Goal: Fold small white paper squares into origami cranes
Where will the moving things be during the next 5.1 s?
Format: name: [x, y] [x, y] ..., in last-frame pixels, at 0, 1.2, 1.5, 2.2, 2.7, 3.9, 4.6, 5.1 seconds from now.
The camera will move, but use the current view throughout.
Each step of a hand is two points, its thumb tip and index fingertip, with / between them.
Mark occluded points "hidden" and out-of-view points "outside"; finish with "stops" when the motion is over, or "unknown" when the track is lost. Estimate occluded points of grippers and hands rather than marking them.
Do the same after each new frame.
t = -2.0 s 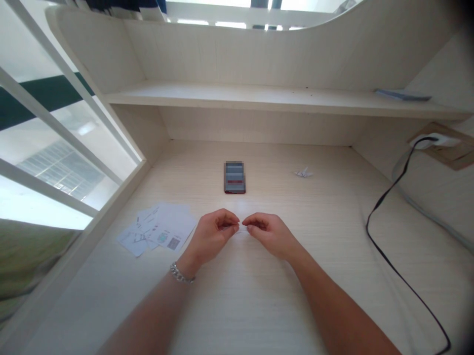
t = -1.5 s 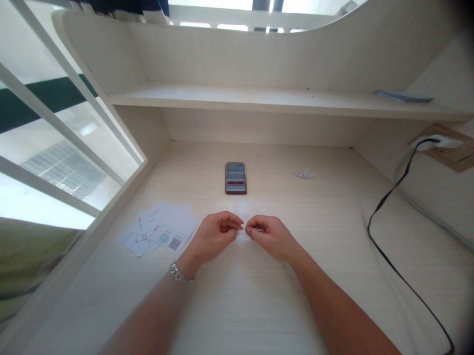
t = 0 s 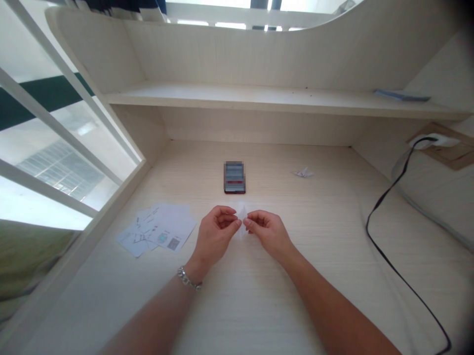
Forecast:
left hand: [242, 222]/[235, 213] [241, 220]/[239, 218] [241, 220]/[241, 220] [240, 221]/[243, 217] [248, 226]/[254, 216] [241, 220]/[241, 217] [243, 221]/[235, 209] [242, 222]/[233, 212]
right hand: [245, 222]/[245, 223] [247, 219]/[248, 218] [247, 220]/[246, 219] [246, 221]/[241, 215] [253, 214]/[255, 211] [246, 219]/[246, 219] stops

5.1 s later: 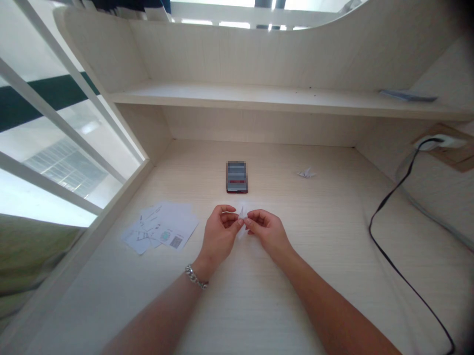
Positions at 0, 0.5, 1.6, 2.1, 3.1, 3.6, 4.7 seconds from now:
left hand: [244, 221]/[235, 211] [247, 225]/[239, 215] [247, 229]/[244, 217] [247, 227]/[243, 217] [249, 227]/[244, 219] stops
right hand: [245, 220]/[247, 220] [249, 219]/[249, 219] [249, 223]/[258, 217] [252, 218]/[259, 215] [248, 224]/[253, 215] [251, 219]/[253, 214] [253, 216]/[257, 210]

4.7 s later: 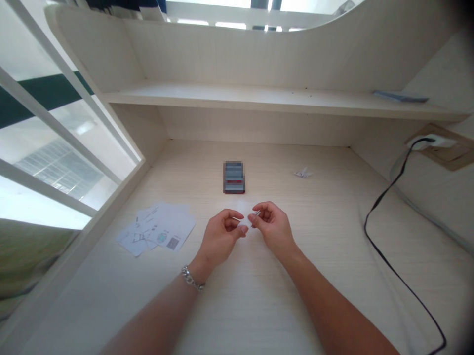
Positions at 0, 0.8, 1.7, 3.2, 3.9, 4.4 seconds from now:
small white folded origami paper: [246, 222] [240, 222] [239, 219] [241, 218] [243, 227] [245, 233]
left hand: [249, 228]/[243, 220] [241, 222]/[238, 216] [241, 216]/[242, 215] [241, 222]/[238, 219] [241, 227]/[244, 224] [242, 233]/[244, 228]
right hand: [250, 215]/[254, 210] [242, 224]/[243, 229] [245, 216]/[242, 220] [242, 222]/[244, 218] [246, 228]/[244, 223] [249, 232]/[252, 226]

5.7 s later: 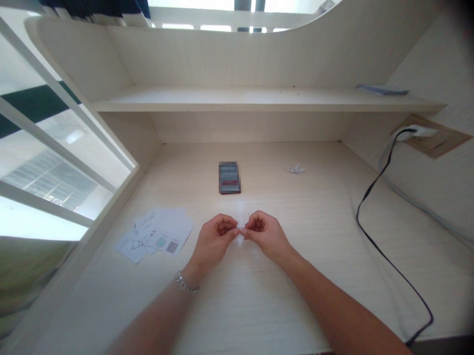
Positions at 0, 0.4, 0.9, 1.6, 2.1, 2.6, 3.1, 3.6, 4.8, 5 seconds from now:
small white folded origami paper: [241, 232] [239, 227] [239, 222] [236, 222] [242, 221] [243, 226] [242, 232] [242, 235] [239, 229] [240, 226]
left hand: [240, 230]/[236, 225] [239, 227]/[230, 221] [237, 224]/[226, 218] [234, 221]/[223, 217] [241, 226]/[235, 220] [243, 228]/[242, 225] [241, 231]/[238, 227] [239, 231]/[239, 229] [239, 229]/[237, 219] [243, 231]/[243, 227]
right hand: [241, 232]/[250, 227] [240, 227]/[247, 223] [239, 229]/[245, 219] [237, 232]/[240, 222] [245, 221]/[245, 222] [242, 227]/[243, 225] [243, 229]/[244, 227] [245, 233]/[243, 228] [241, 230]/[244, 223] [245, 223]/[249, 219]

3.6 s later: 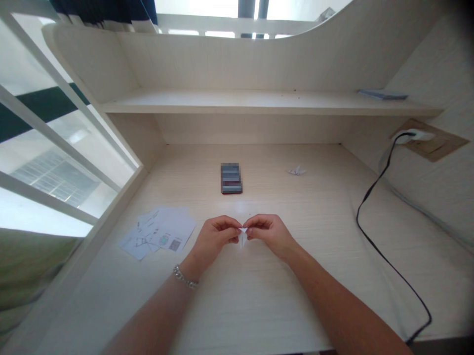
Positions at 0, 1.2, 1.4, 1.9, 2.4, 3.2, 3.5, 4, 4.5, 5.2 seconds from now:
small white folded origami paper: [243, 234] [240, 228] [242, 225] [241, 224] [241, 228] [237, 220] [239, 219] [240, 219] [238, 219] [236, 221]
left hand: [240, 230]/[241, 228] [240, 228]/[238, 218] [245, 230]/[244, 226] [241, 228]/[245, 228] [240, 228]/[243, 232] [236, 223]/[232, 215] [239, 226]/[236, 221] [239, 225]/[239, 220] [238, 224]/[234, 216] [238, 225]/[238, 220]
right hand: [246, 232]/[244, 228] [242, 229]/[246, 223] [247, 223]/[250, 218] [243, 225]/[242, 226] [243, 225]/[243, 229] [242, 226]/[240, 221] [244, 226]/[240, 221] [240, 230]/[241, 224] [242, 227]/[241, 224] [243, 229]/[236, 222]

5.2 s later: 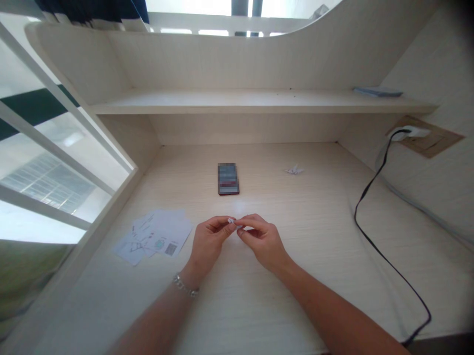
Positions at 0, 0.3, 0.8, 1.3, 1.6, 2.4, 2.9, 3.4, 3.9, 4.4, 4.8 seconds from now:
small white folded origami paper: [234, 223] [234, 224] [236, 224] [237, 224] [239, 223] [239, 231] [238, 240] [238, 233] stops
left hand: [236, 227]/[236, 222] [237, 226]/[237, 222] [239, 229]/[240, 224] [239, 226]/[240, 225] [238, 226]/[240, 224] [238, 229]/[241, 227] [235, 237]/[236, 243] [238, 228]/[239, 233] [238, 229]/[238, 230] [240, 233]/[236, 236] [239, 231]/[238, 234]
right hand: [241, 231]/[234, 225] [240, 232]/[234, 225] [239, 231]/[240, 218] [241, 228]/[242, 225] [240, 230]/[241, 223] [240, 231]/[242, 227] [237, 242]/[240, 237] [239, 232]/[244, 230] [235, 238]/[242, 229] [235, 240]/[242, 233] [236, 238]/[245, 235]

